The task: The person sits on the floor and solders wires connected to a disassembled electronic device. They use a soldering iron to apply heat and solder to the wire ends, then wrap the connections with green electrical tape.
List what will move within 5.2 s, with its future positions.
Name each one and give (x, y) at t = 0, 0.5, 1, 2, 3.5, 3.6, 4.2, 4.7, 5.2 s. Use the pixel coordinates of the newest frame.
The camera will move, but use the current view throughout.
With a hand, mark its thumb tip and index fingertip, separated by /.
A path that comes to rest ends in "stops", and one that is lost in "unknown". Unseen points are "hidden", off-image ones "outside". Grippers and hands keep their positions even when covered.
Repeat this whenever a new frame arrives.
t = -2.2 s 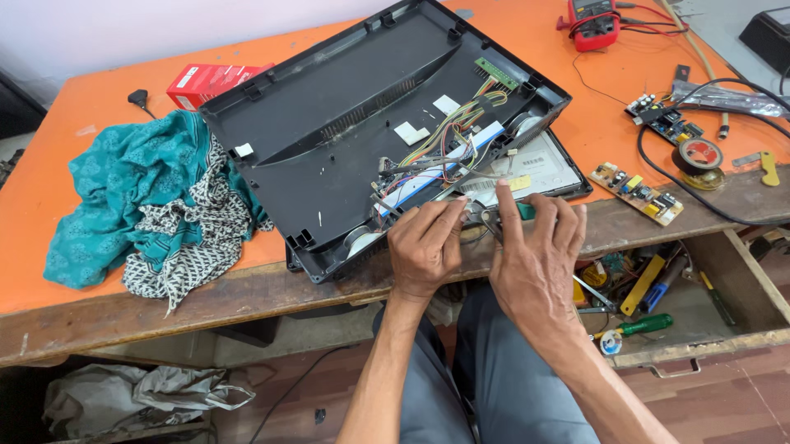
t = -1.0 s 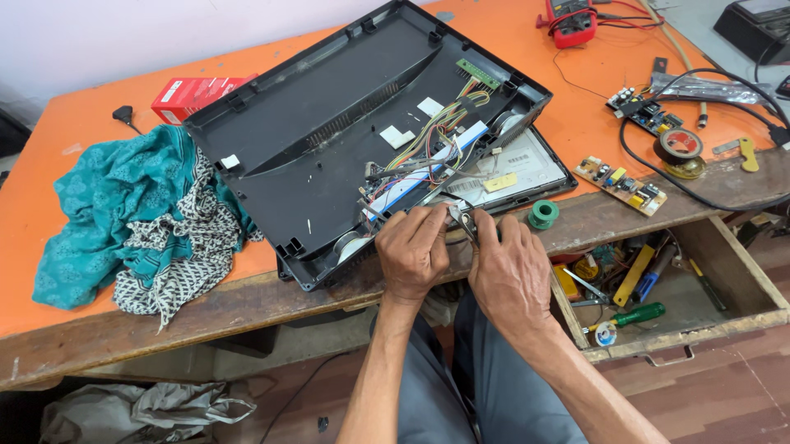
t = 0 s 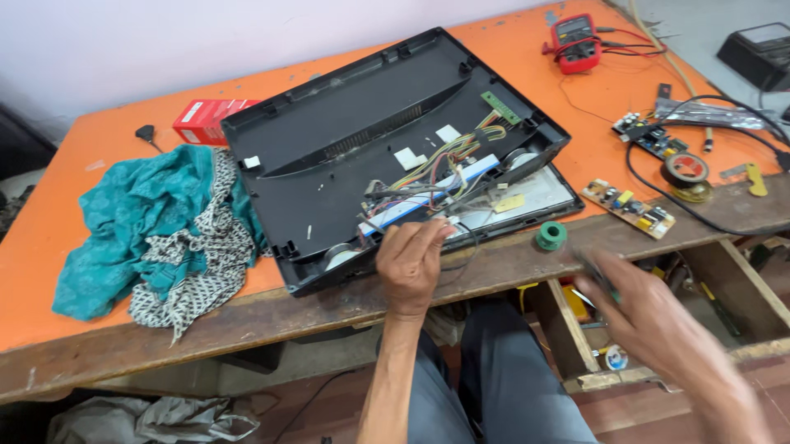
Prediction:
green-handled wire cutter: (595, 274) (635, 312) (632, 311) (621, 304) stops
right hand: (575, 276)/(584, 243) (655, 331)/(640, 306) (599, 329)/(612, 317) (462, 235)/(460, 244) (468, 239)/(468, 232) (466, 241)/(469, 236) (467, 234)/(469, 223) (468, 240)/(462, 250) (467, 242)/(466, 232)

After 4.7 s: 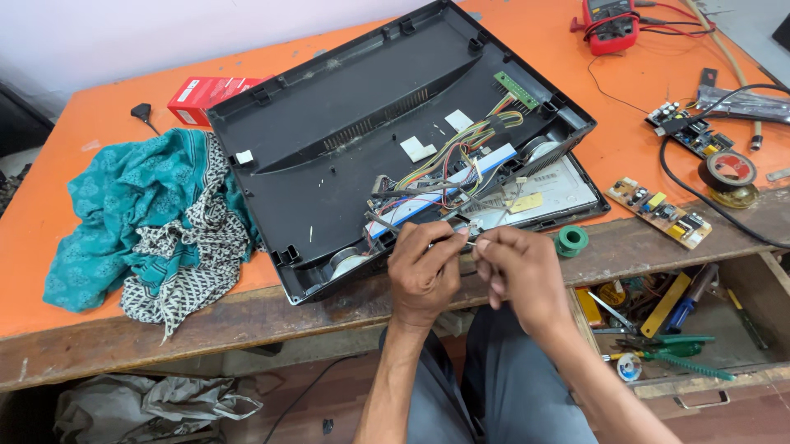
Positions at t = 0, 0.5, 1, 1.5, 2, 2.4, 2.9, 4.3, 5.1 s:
black electrical tape roll: (728, 171) (728, 171) (728, 171) (728, 171) (728, 171) (728, 171) (724, 169) (773, 166) (773, 166)
round tin of soldering flux: (734, 197) (734, 197) (734, 197) (734, 197) (734, 197) (734, 197) (734, 197) (494, 236) (486, 243)
right hand: (482, 242)/(475, 253) (481, 248)/(480, 237) (489, 250)/(487, 236) (487, 236)/(473, 260) (482, 240)/(483, 237) (651, 179)/(651, 187) (721, 185)/(765, 164) (488, 258)/(541, 198) (481, 265)/(529, 209)

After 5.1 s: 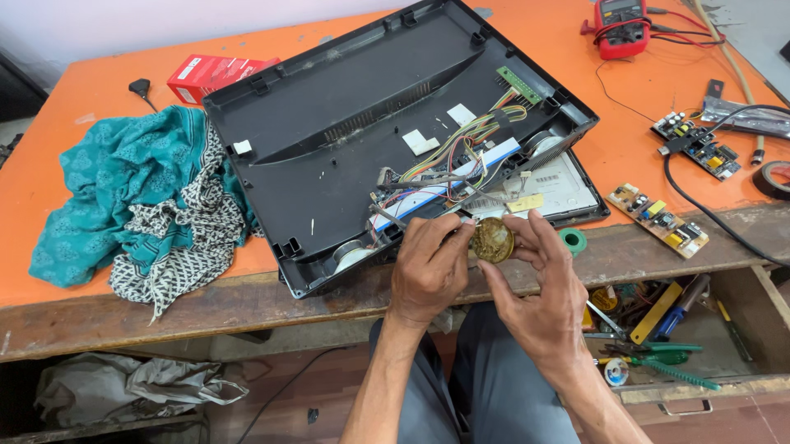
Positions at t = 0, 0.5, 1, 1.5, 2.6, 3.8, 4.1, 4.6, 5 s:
round tin of soldering flux: (492, 241) (493, 239) (491, 241) (492, 239) (519, 240) (617, 243) stops
right hand: (484, 263)/(539, 208) (485, 262)/(537, 206) (482, 263)/(535, 209) (485, 261)/(534, 206) (516, 260)/(582, 207) outside (748, 277)/(767, 273) (552, 261)/(580, 221) (556, 262)/(569, 249)

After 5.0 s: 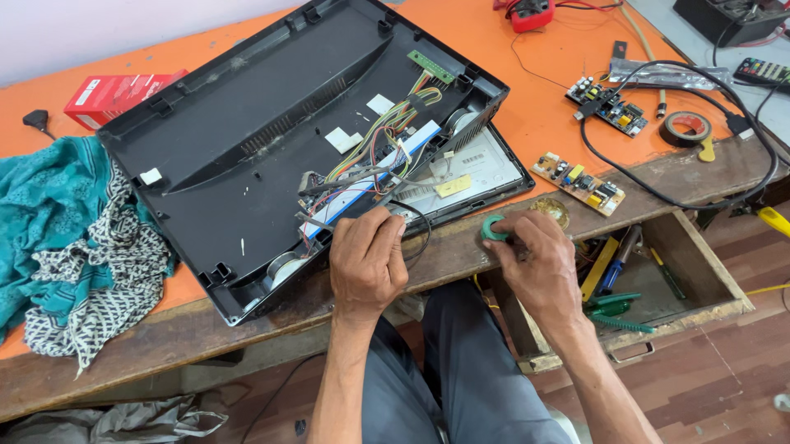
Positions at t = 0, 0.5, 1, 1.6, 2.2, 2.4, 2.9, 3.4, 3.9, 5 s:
yellow soldering iron: (772, 218) (772, 218) (772, 218) outside (655, 277) (620, 280) (600, 276) (595, 276) (628, 287) (475, 276)
right hand: (492, 241)/(502, 227) (513, 241)/(498, 226) outside outside (781, 301)/(716, 303) (740, 285)/(690, 295) (727, 279)/(683, 291) (721, 274)/(683, 288) (705, 280)/(657, 321) (612, 292)/(583, 286)

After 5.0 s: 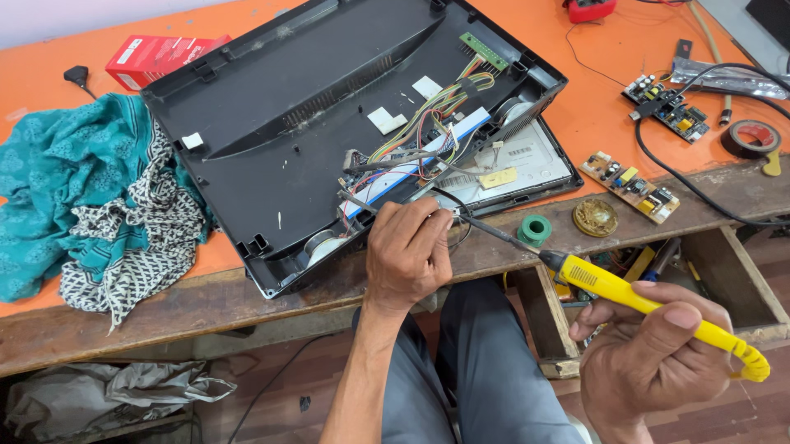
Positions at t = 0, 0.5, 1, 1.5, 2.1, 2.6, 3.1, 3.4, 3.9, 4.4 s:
yellow soldering iron: (605, 284) (604, 283) (602, 282) (606, 281) (541, 194) (488, 187) (506, 186) (510, 188) (517, 184) (515, 183)
right hand: (688, 307)/(645, 296) (689, 307)/(642, 296) (689, 309)/(645, 297) (695, 307)/(659, 297) (487, 235)/(530, 226) (455, 219)/(484, 215) (459, 223)/(503, 219) (456, 224)/(501, 224) (454, 219)/(504, 214) (452, 220)/(502, 213)

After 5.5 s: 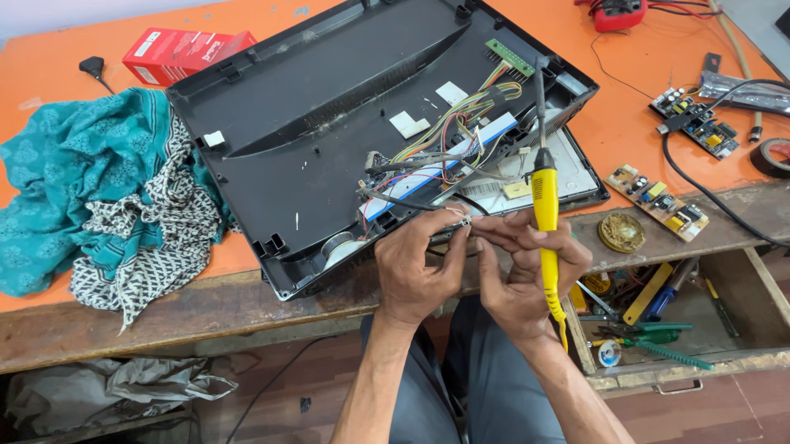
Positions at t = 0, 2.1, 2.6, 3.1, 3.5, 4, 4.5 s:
black cable with small connector: (465, 218) (450, 249) (445, 246) (450, 246) (448, 245) (446, 243) (442, 239)
green solder wire spool: (565, 242) (565, 242) (565, 242) (565, 242) (570, 247) (545, 262) (505, 261)
left hand: (467, 226)/(454, 213) (450, 252)/(447, 241) (445, 250)/(444, 240) (449, 250)/(446, 237) (448, 250)/(440, 226) (444, 249)/(431, 217) (440, 259)/(449, 253)

